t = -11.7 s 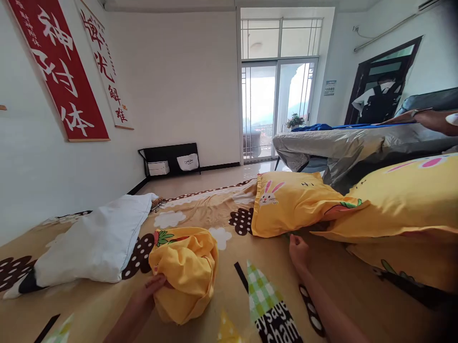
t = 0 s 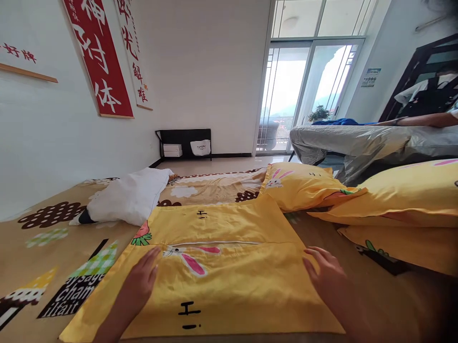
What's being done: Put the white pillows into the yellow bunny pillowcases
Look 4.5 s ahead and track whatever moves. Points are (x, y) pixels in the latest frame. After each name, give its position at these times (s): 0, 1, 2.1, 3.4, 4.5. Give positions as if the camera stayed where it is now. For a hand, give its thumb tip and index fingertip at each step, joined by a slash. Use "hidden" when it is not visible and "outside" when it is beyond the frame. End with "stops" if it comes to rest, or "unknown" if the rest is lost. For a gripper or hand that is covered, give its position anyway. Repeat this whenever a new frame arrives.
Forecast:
left hand: (152, 268)/(159, 252) (115, 301)/(116, 280) (208, 316)/(217, 295) (208, 299)/(213, 302) (193, 247)/(195, 233)

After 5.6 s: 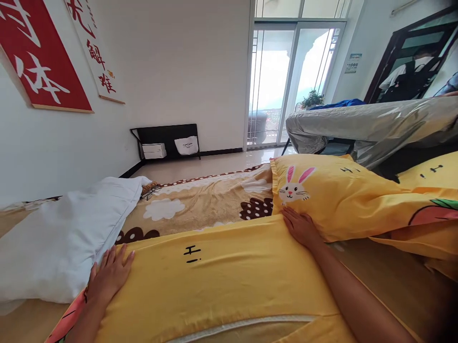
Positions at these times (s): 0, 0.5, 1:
left hand: (128, 256)/(124, 246) (193, 277)/(196, 255) (159, 258)/(159, 243)
right hand: (287, 218)/(281, 211) (201, 269)/(197, 249) (237, 263)/(235, 245)

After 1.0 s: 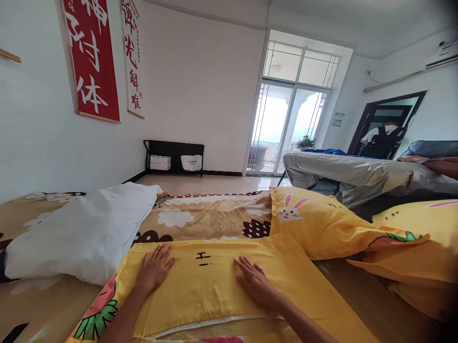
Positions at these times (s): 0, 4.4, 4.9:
white pillow with dark corner: (82, 232) hidden (382, 334)

